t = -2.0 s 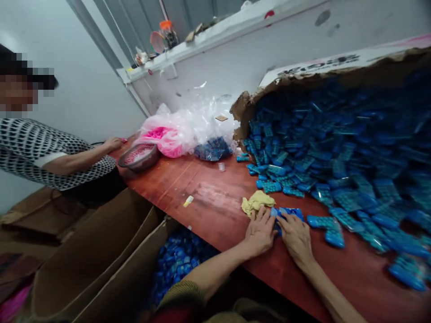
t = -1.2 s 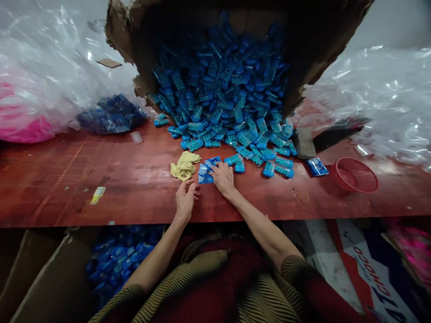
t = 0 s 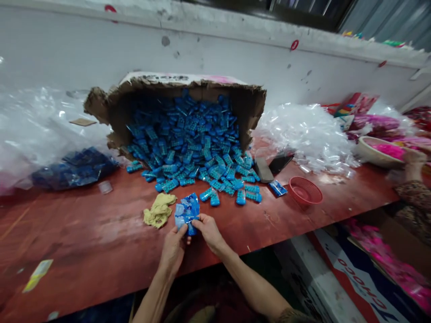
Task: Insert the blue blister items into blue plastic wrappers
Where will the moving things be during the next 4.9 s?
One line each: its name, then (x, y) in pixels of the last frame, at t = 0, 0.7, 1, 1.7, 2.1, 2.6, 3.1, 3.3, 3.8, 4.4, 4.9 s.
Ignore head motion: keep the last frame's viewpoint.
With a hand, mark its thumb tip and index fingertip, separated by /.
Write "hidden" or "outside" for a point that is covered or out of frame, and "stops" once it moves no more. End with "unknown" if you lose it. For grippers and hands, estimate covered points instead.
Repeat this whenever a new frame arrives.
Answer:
blue blister item: (207, 194) (207, 194) (206, 195) (205, 210) (204, 223) (204, 225) (204, 226) (205, 226) (204, 228) stops
blue plastic wrapper: (192, 225) (189, 230) (189, 231) (187, 234) (189, 233) (188, 233) (185, 232) stops
left hand: (189, 225)/(189, 224) (187, 226)/(186, 228) (186, 228)/(186, 231) (183, 230)/(185, 238) (182, 229)/(187, 236) (181, 227)/(185, 231) (178, 227)/(181, 230) (179, 228)/(182, 233) (179, 228)/(185, 233) (180, 227)/(185, 228) (178, 226)/(182, 228)
right hand: (190, 223)/(192, 226) (198, 213)/(196, 222) (209, 197)/(205, 192) (207, 211)/(203, 208) (209, 221)/(205, 209) (207, 228)/(208, 213) (208, 232)/(210, 215) (207, 233)/(211, 217) (205, 238)/(212, 221) stops

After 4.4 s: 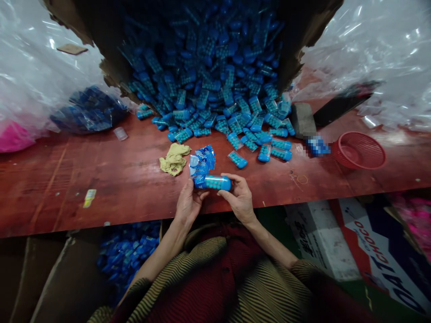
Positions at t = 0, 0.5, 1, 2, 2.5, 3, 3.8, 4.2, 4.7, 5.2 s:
blue blister item: (218, 183) (216, 183) (218, 182) (212, 191) (215, 191) (218, 190) (215, 186) stops
blue plastic wrapper: (199, 181) (197, 180) (198, 180) (205, 187) (212, 188) (214, 186) (212, 184) stops
left hand: (193, 177)/(198, 178) (190, 176)/(195, 178) (191, 174)/(194, 177) (205, 182)/(206, 177) (212, 183)/(216, 178) (217, 186)/(221, 181) (217, 185)/(223, 181) (219, 187)/(223, 184) (219, 187)/(224, 183) (215, 186)/(222, 181)
right hand: (219, 192)/(226, 177) (219, 191)/(225, 177) (221, 189)/(228, 177) (218, 193)/(219, 170) (219, 200)/(216, 167) (223, 204)/(213, 172) (220, 196)/(215, 173) (218, 196)/(215, 173) (221, 198)/(216, 171) (220, 193)/(215, 172)

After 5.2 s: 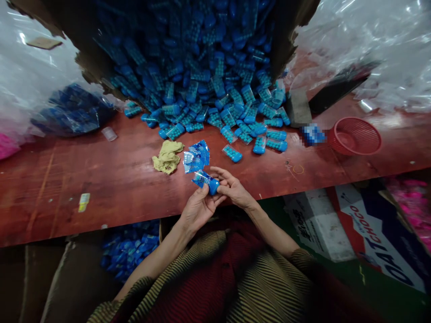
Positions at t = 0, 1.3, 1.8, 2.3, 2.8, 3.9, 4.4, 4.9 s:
blue blister item: (208, 183) (173, 186) (120, 181) stops
blue plastic wrapper: (205, 181) (172, 186) (120, 181) stops
blue plastic wrapper: hidden hidden hidden hidden (192, 170) (196, 172) (206, 171) (207, 172)
left hand: (209, 183)/(216, 177) (171, 182)/(182, 180) (170, 157)/(162, 147) (179, 161)/(168, 151) (197, 169)/(196, 170) (199, 173)/(197, 173) (206, 170)/(202, 170) (204, 172)/(202, 172)
right hand: (214, 189)/(209, 168) (197, 197)/(192, 176) (171, 161)/(166, 150) (202, 163)/(198, 159) (199, 173)/(196, 162) (202, 166)/(201, 167) (206, 167)/(211, 174) (209, 166)/(216, 175)

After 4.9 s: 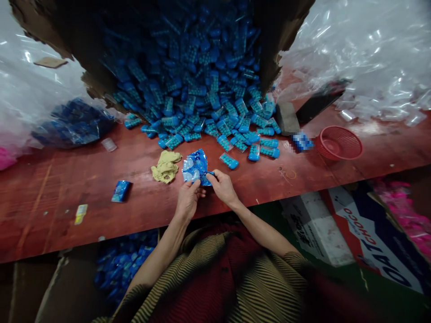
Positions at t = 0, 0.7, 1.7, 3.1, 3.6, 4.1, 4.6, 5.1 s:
blue blister item: (229, 161) (229, 161) (217, 183) (206, 191) (208, 192) stops
blue plastic wrapper: (205, 179) (203, 182) (199, 184) (201, 189) (204, 188) stops
left hand: (203, 179)/(201, 179) (197, 180)/(199, 186) (194, 180)/(198, 182) (201, 182)/(201, 181) (205, 187)/(208, 179) (209, 188)/(213, 183) stops
right hand: (208, 174)/(214, 183) (214, 168)/(209, 167) (222, 185)/(215, 179) (209, 196)/(202, 188) (209, 207)/(202, 170) (212, 208)/(204, 169) stops

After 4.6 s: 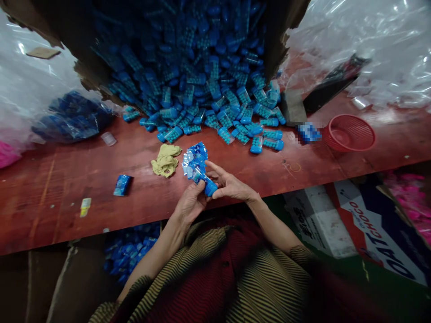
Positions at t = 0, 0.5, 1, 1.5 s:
blue blister item: (208, 186) (208, 186) (207, 185) (136, 185)
blue plastic wrapper: (205, 182) (205, 184) (203, 183) (135, 185)
left hand: (208, 177)/(212, 177) (209, 180)/(214, 176) (209, 181)/(213, 177) (129, 194)/(141, 190)
right hand: (211, 199)/(202, 160) (213, 199)/(202, 162) (211, 197)/(202, 163) (207, 166)/(202, 156)

